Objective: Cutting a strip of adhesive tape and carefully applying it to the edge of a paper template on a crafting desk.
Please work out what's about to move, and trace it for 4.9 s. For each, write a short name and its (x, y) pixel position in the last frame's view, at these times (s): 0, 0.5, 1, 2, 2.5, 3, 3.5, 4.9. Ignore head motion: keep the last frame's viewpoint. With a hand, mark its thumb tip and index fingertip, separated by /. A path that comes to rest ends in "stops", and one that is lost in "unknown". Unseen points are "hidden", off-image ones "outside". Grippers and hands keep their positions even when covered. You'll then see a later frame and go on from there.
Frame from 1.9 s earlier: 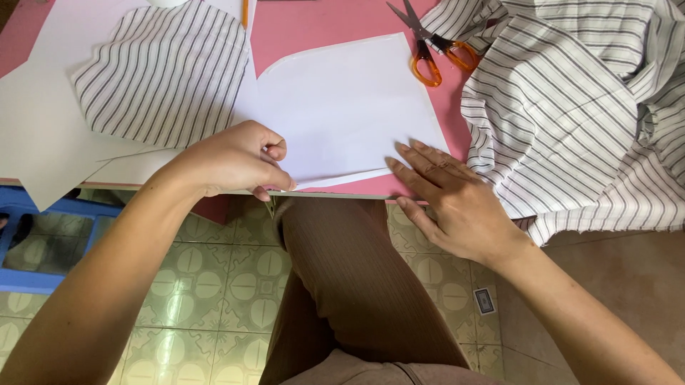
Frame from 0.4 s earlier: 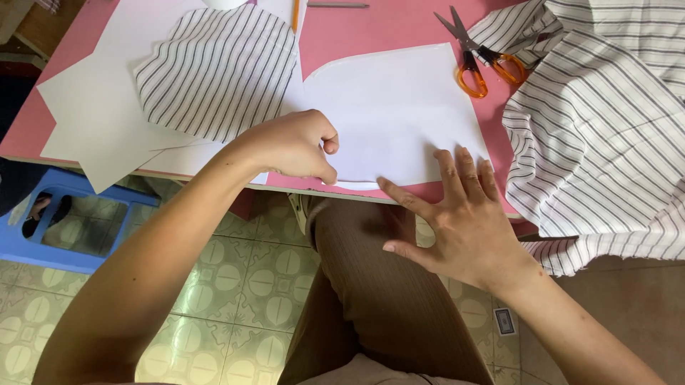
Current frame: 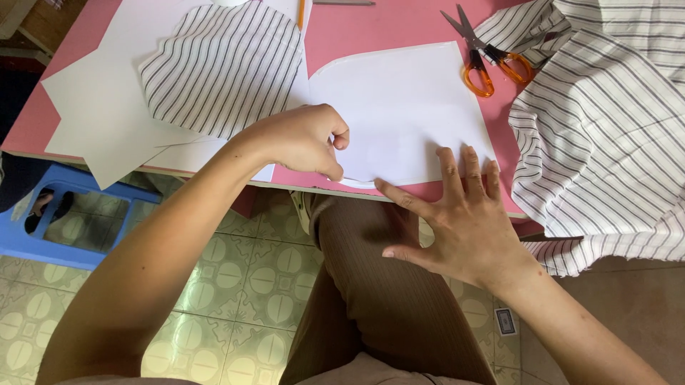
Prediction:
left hand: (332, 179)/(331, 156) (333, 178)/(330, 155) (325, 174)/(324, 159) (331, 167)/(336, 147) (334, 169)/(341, 146) (333, 167)/(344, 139) (333, 170)/(330, 134) (336, 176)/(335, 147)
right hand: (385, 260)/(378, 184) (379, 265)/(370, 179) (355, 229)/(369, 167) (337, 233)/(349, 172) (336, 235)/(346, 170) (335, 235)/(345, 169) (337, 233)/(347, 168) (373, 228)/(397, 174)

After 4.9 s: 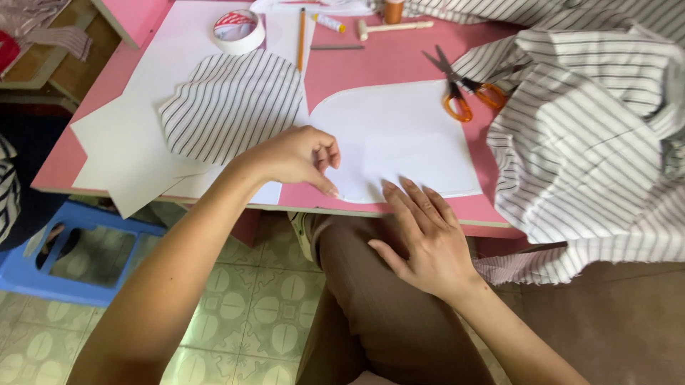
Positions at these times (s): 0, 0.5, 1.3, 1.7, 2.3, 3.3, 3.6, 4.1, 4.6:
white paper template with rounded end: (394, 142) (404, 148) (391, 162) (386, 125) (389, 123) stops
narrow white adhesive tape strip: hidden outside outside outside outside (505, 117) (507, 159) (473, 171) (502, 146)
orange-handled scissors: (457, 81) (457, 81) (465, 75) (468, 68) stops
left hand: (333, 197)/(331, 172) (374, 144)/(363, 102) (369, 146)/(343, 117) (346, 126)/(315, 127) (350, 130)/(313, 137) (354, 57)/(370, 86) (394, 111)/(403, 114) (411, 164)/(417, 156) (451, 153)/(462, 154)
right hand: (368, 241)/(385, 191) (476, 177)/(496, 131) (466, 96)/(479, 79) outside outside (482, 3)/(444, 76) (456, 67)/(436, 121) (450, 153)/(426, 138) (506, 134)/(504, 106)

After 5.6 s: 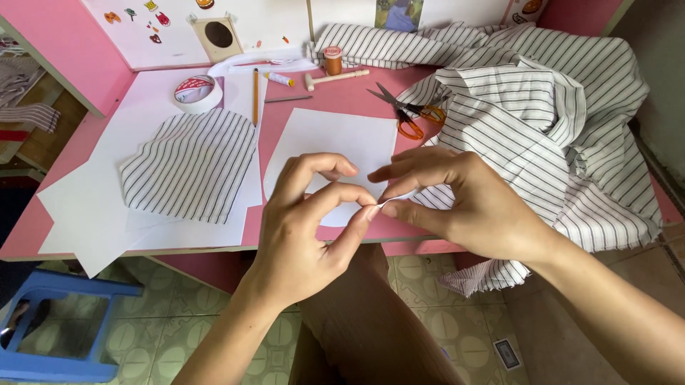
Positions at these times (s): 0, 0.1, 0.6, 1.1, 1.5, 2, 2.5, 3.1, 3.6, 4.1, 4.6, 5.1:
narrow white adhesive tape strip: (412, 194) (411, 198) (420, 245) (426, 211) (431, 205) (434, 209) (431, 208) (409, 204) (416, 202) (429, 200) (498, 222) (592, 182)
small scrap of white tape: hidden hidden hidden (345, 178) (349, 196) (342, 209) hidden hidden hidden hidden hidden hidden
left hand: (371, 206)/(368, 203) (371, 208)/(370, 201) (350, 175)/(349, 179) (342, 189)/(343, 177) (359, 198)/(347, 194) (371, 216)/(333, 211) (313, 188)/(308, 184) (274, 210)/(266, 208) (301, 216)/(291, 221) (314, 204)/(320, 202) (387, 187)/(396, 189) outside/(399, 9)
right hand: (388, 212)/(378, 204) (386, 213)/(374, 210) (411, 231)/(396, 226) (414, 192)/(389, 199) (425, 179)/(408, 192) (430, 177)/(406, 188) (429, 170)/(406, 183) (409, 161)/(387, 171) (415, 158)/(390, 171) (433, 156)/(407, 167) (512, 185)/(476, 178) (612, 134)/(572, 131)

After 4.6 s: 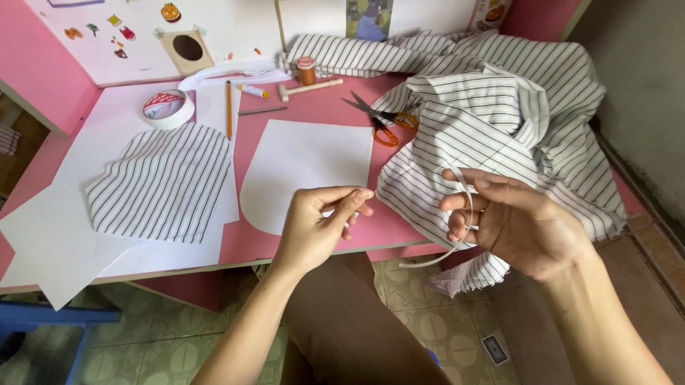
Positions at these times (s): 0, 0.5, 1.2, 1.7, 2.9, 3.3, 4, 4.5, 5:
narrow white adhesive tape strip: (470, 222) (553, 179) (540, 149) (515, 153) (473, 143) (444, 151) (339, 194) (324, 195) (319, 191)
left hand: (362, 194)/(372, 196) outside/(363, 22) outside outside outside (365, 5)/(370, 6) (297, 172)/(294, 173) (277, 151)/(274, 138) (316, 174)/(318, 180)
right hand: (480, 187)/(447, 181) (567, 134)/(531, 132) (558, 106)/(525, 107) (531, 109)/(509, 110) (481, 107)/(457, 107) (452, 105)/(423, 111) (339, 157)/(307, 184) (335, 152)/(303, 170) (328, 151)/(300, 156)

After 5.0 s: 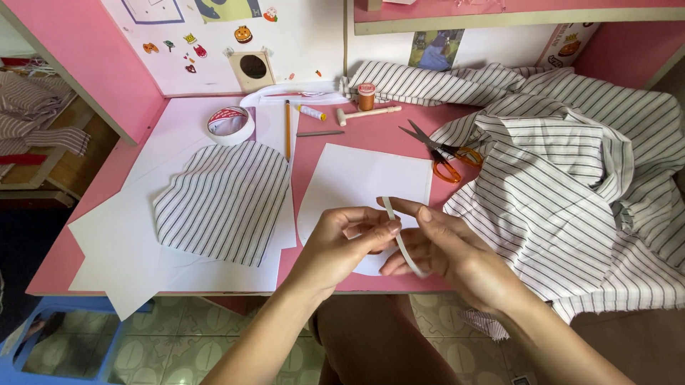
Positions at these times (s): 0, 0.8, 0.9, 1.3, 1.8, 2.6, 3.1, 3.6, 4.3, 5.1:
narrow white adhesive tape strip: (402, 246) (413, 315) (413, 315) (402, 329) (405, 308) (457, 241) (457, 214) (449, 215) (411, 230) (391, 249)
left hand: (399, 227)/(399, 232) (424, 309)/(411, 311) (429, 312)/(410, 320) (426, 318)/(406, 327) (364, 306)/(374, 283) (374, 261)/(357, 252) (393, 263)/(396, 257) (398, 260)/(402, 259) (353, 261)/(346, 245) (337, 259)/(343, 247)
right hand: (424, 213)/(381, 205) (450, 250)/(421, 237) (435, 264)/(410, 255) (429, 293)/(414, 261) (443, 282)/(463, 261) (514, 222)/(524, 185) (507, 198)/(518, 179) (506, 193)/(510, 179) (471, 204)/(485, 192) (450, 238)/(455, 231)

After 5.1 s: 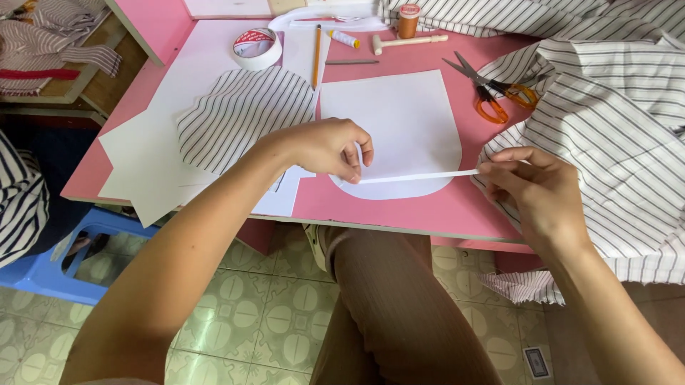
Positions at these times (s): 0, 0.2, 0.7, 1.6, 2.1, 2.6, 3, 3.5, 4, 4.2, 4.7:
narrow white adhesive tape strip: (415, 176) (417, 182) (413, 197) (407, 203) (405, 204) (403, 207) (404, 209) (406, 213) (405, 215) (406, 214) (404, 209)
left hand: (354, 182)/(362, 171) (352, 184)/(359, 174) (348, 182)/(357, 173) (348, 178)/(352, 176) (346, 179)/(346, 182) (343, 179)/(347, 184) (344, 179)/(347, 183) (343, 179)/(343, 177) (343, 178)/(339, 167) (342, 179)/(343, 172) (346, 184)/(349, 171)
right hand: (485, 169)/(491, 161) (486, 174)/(495, 169) (485, 208)/(500, 202) (477, 218)/(494, 220) (476, 222)/(493, 224) (477, 231)/(493, 228) (476, 234)/(491, 231) (473, 236)/(485, 234) (469, 238)/(481, 236) (471, 238)/(483, 236) (472, 229)/(490, 225)

